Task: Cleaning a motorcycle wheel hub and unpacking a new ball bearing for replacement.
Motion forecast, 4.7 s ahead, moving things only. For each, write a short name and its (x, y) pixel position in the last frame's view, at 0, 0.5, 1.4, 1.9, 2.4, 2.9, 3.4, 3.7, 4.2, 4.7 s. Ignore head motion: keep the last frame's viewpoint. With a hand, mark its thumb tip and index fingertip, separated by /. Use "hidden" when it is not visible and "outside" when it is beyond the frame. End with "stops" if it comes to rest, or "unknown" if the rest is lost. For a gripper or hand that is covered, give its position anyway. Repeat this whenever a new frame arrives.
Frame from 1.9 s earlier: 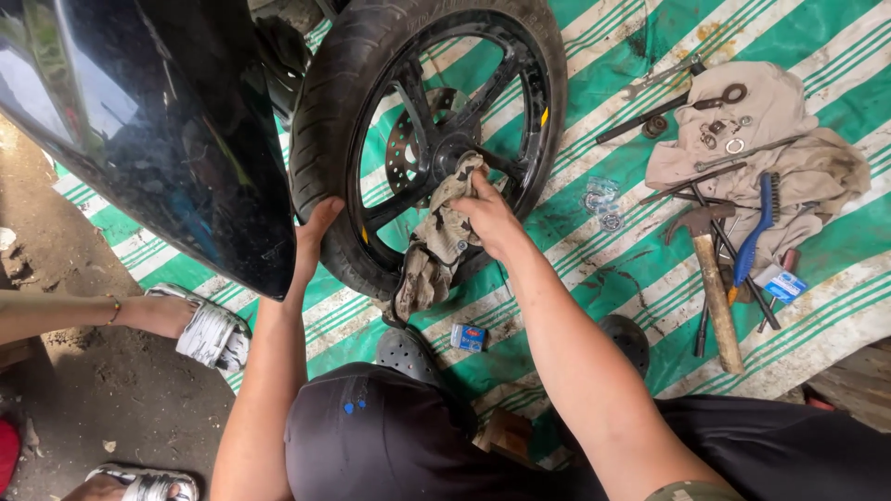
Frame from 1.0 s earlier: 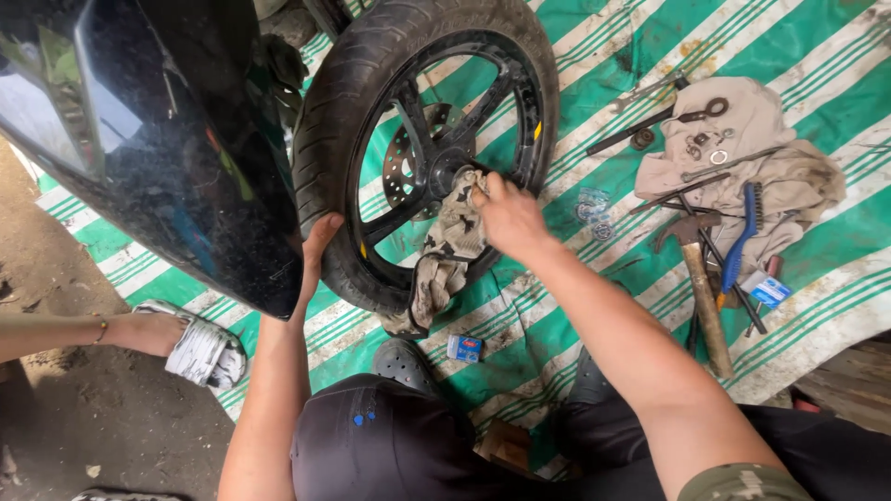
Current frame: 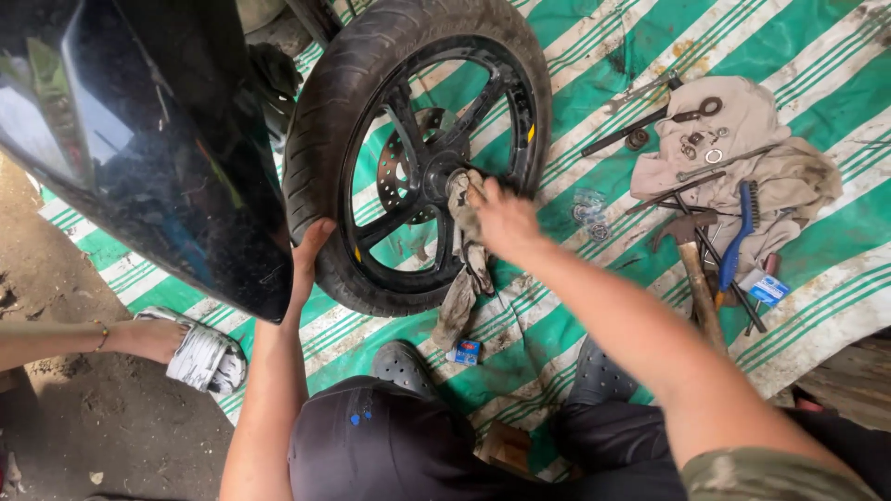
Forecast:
beige rag with black cross pattern: (466, 250) (505, 238) (481, 249) (472, 241) (604, 199) outside (707, 286) (707, 304) stops
new bearing in clear plastic bag: (597, 230) (597, 230) (597, 230) (597, 230) (597, 230) (597, 230) (597, 230) (597, 230) (597, 230) (576, 222)
left hand: (326, 225)/(321, 216) (328, 219)/(317, 198) (330, 223)/(326, 212) (335, 229)/(332, 226) (388, 369)/(368, 368) (530, 295)/(506, 292) (473, 320)/(480, 304) (477, 342)/(482, 323) (545, 296)/(539, 293) (560, 287)/(550, 289)
right hand: (483, 215)/(469, 191) (554, 224)/(517, 193) (481, 210)/(460, 183) (480, 223)/(461, 190) (679, 179)/(615, 141) outside (772, 270)/(806, 249) (694, 258)/(700, 239) (582, 219)/(582, 198) (581, 221)/(586, 218)

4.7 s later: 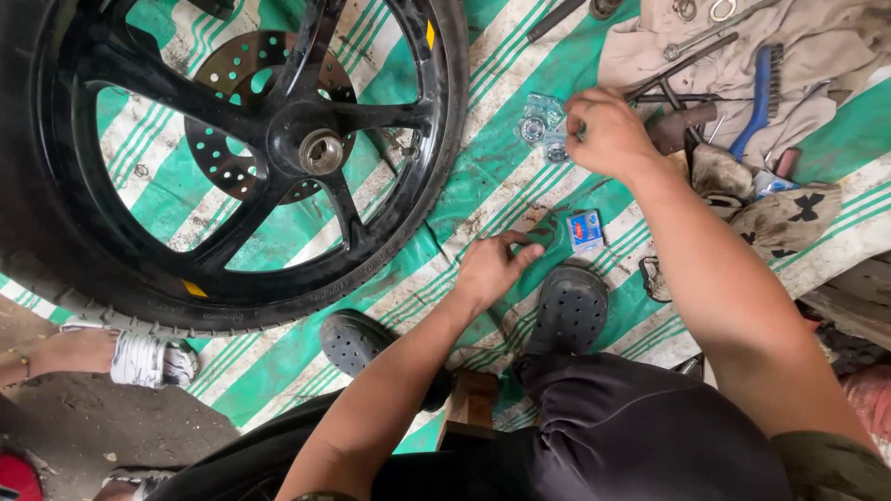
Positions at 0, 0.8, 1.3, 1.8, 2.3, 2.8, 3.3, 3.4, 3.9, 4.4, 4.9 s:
beige rag with black cross pattern: (763, 212) (763, 212) (789, 214) outside (724, 202) (537, 168) (530, 177) (531, 172) (509, 180) (520, 188) (477, 172)
new bearing in clear plastic bag: (555, 147) (526, 238) (523, 238) (521, 238) (521, 238) (521, 238) (521, 238) (521, 238) (521, 238) (521, 238) hidden
left hand: (538, 249)/(529, 246) (519, 247)/(514, 228) (592, 265)/(586, 242) outside/(877, 288) (638, 310)/(621, 283) (294, 372)/(315, 311) (276, 372)/(298, 305) (274, 374)/(297, 304) (270, 356)/(286, 298) (265, 357)/(282, 294) (375, 273)/(365, 222)
right hand: (568, 138)/(575, 132) (636, 204)/(654, 179) (735, 213)/(746, 207) outside (814, 180)/outside (353, 142)/(364, 138) (381, 176)/(345, 133) (390, 169)/(340, 126) (348, 135)/(359, 138) (424, 149)/(394, 120) (435, 164)/(381, 97)

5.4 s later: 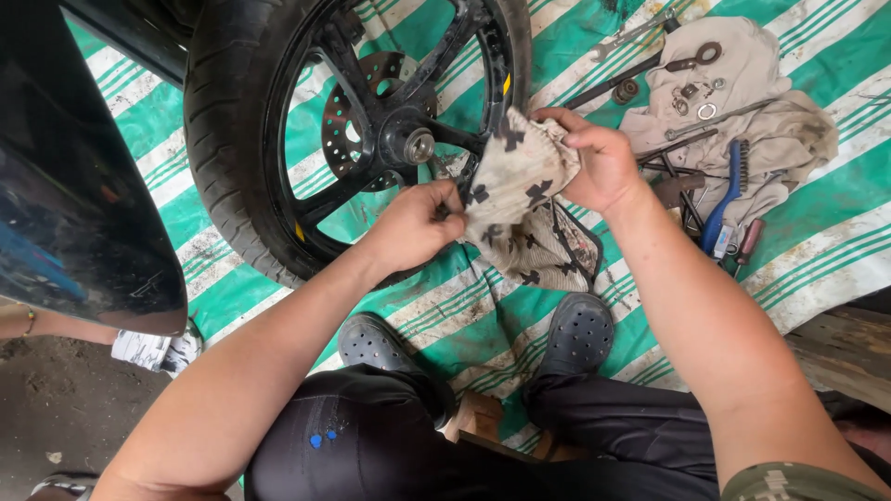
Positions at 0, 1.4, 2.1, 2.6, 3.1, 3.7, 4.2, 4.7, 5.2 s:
beige rag with black cross pattern: (522, 195) (505, 243) (500, 228) (496, 228) (492, 229) (491, 225) (486, 228) (487, 230) (449, 222)
left hand: (460, 225)/(461, 222) (435, 226)/(446, 206) (429, 270)/(422, 240) (434, 279)/(425, 253) (436, 277)/(431, 253) (439, 278)/(436, 253) (439, 278)/(437, 250) (441, 282)/(435, 255) (443, 281)/(441, 256)
right hand: (573, 147)/(531, 112) (475, 230)/(464, 223) (440, 189)/(425, 149) (430, 179)/(427, 149) (422, 198)/(430, 146) (444, 183)/(436, 151) (447, 200)/(439, 164) (430, 193)/(429, 141) (436, 158)/(423, 150)

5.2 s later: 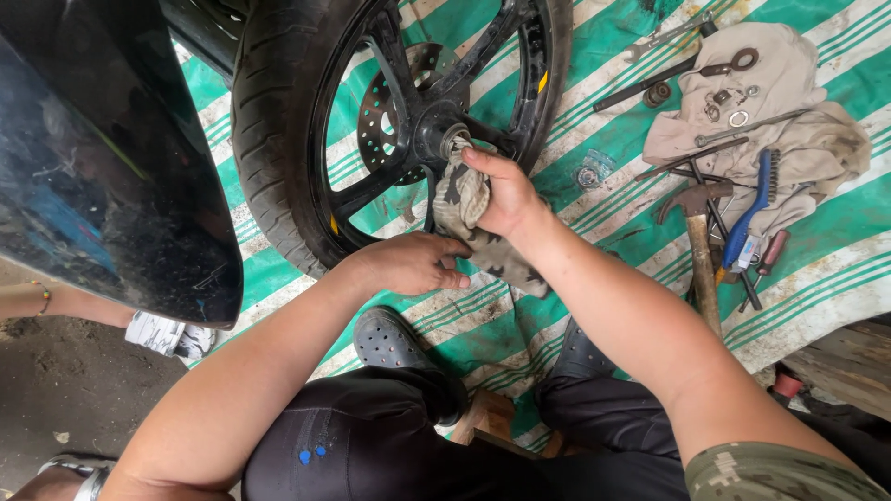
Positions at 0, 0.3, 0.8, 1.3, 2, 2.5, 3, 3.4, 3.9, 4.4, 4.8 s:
beige rag with black cross pattern: (473, 223) (477, 227) (483, 231) (454, 210) (483, 227) (511, 214) (700, 229) (872, 215) (778, 240) stops
new bearing in clear plastic bag: (592, 171) (592, 171) (592, 171) (592, 171) (592, 171) (592, 171) (592, 171) (592, 171) (592, 171) (592, 171) (579, 190)
left hand: (471, 284)/(466, 258) (469, 281)/(465, 257) (468, 281)/(465, 256) (467, 282)/(460, 260) (466, 285)/(460, 260) (468, 281)/(459, 255) (455, 277)/(447, 250) (446, 275)/(440, 250) (464, 261)/(452, 235) (435, 267)/(429, 246) (448, 262)/(440, 239)
right hand: (466, 158)/(452, 149) (449, 175)/(450, 148) (428, 176)/(454, 132) (460, 150)/(436, 155) (475, 175)/(469, 158) (566, 188)/(540, 147) (820, 214)/(753, 180) outside (838, 179)/(856, 145) (584, 186)/(565, 163) (583, 189)/(582, 189)

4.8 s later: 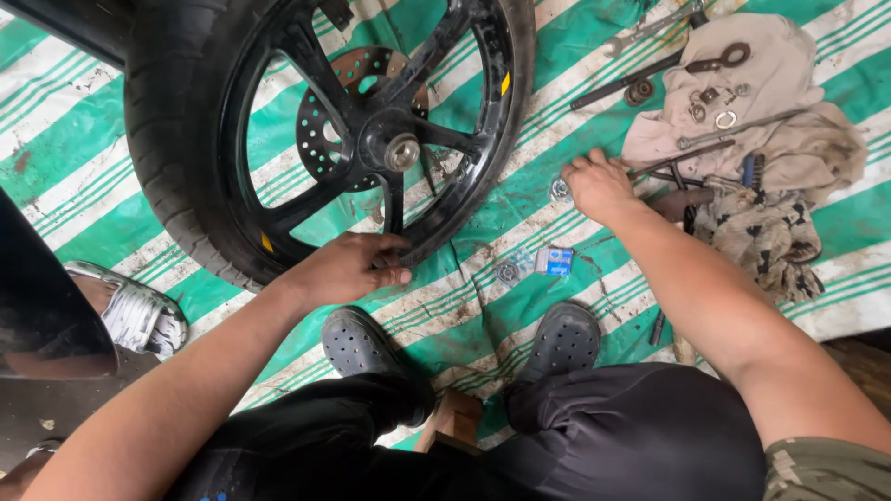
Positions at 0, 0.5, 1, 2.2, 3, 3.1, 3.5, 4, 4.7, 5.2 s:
new bearing in clear plastic bag: (561, 188) (573, 186) (570, 201) (538, 223) (637, 167) (697, 180) outside outside outside outside
old rusty ball bearing: (639, 90) (639, 90) (639, 90) (624, 111) (676, 103) (730, 100) outside (700, 376) (696, 389) (702, 399)
left hand: (408, 277)/(404, 249) (405, 291)/(402, 262) (418, 306)/(417, 281) (509, 239)/(507, 217) (601, 199)/(602, 136) (623, 203)/(638, 130) (732, 312)/(712, 177) (613, 392)/(644, 273) (646, 422)/(668, 333) (675, 426)/(687, 325)
right hand: (571, 182)/(570, 181) (582, 204)/(575, 180) (584, 195)/(581, 190) (622, 127)/(646, 115) (670, 122)/(686, 89) (728, 126)/(746, 74) (885, 371)/outside (682, 442)/(746, 363) (664, 442)/(714, 375) (657, 442)/(716, 381)

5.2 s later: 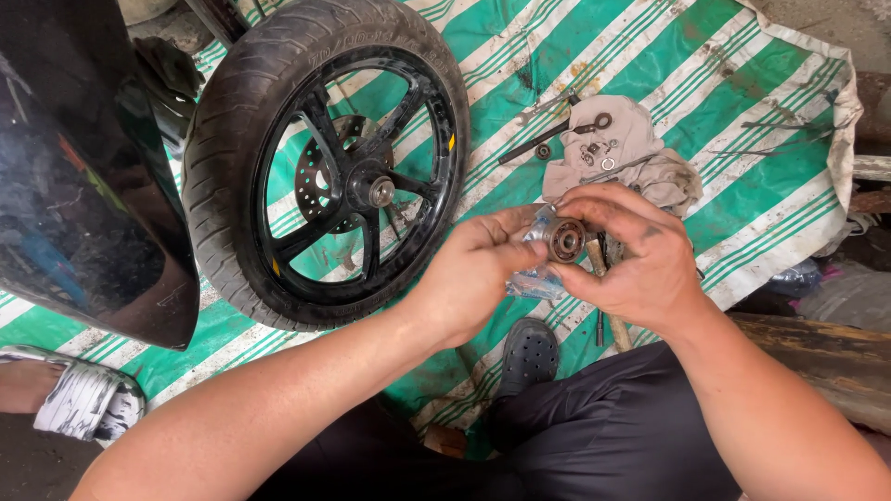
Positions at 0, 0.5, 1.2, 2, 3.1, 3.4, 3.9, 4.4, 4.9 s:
beige rag with black cross pattern: (679, 259) (679, 259) (679, 259) (679, 259) (679, 259) (679, 259) (679, 259) (679, 259) (652, 245)
new bearing in clear plastic bag: (532, 253) (522, 262) (517, 270) (517, 236) (480, 212) (527, 223) (529, 232) (420, 212) (405, 229)
old rusty ball bearing: (565, 239) (566, 240) (560, 237) (609, 180) (560, 195) stops
left hand: (550, 245)/(554, 211) (537, 230)/(548, 213) (526, 228)/(539, 219) (510, 218)/(520, 204) (485, 224)/(470, 190) (524, 244)/(523, 223) (527, 243)/(523, 231) (419, 199)/(425, 187) (414, 239)/(409, 212)
right hand: (544, 259)/(563, 213) (544, 250)/(559, 216) (542, 256)/(560, 216) (590, 206)/(605, 162) (558, 238)/(562, 225) (551, 229)/(534, 197) (558, 230)/(561, 208) (726, 277)/(731, 263) (632, 275)/(639, 276)

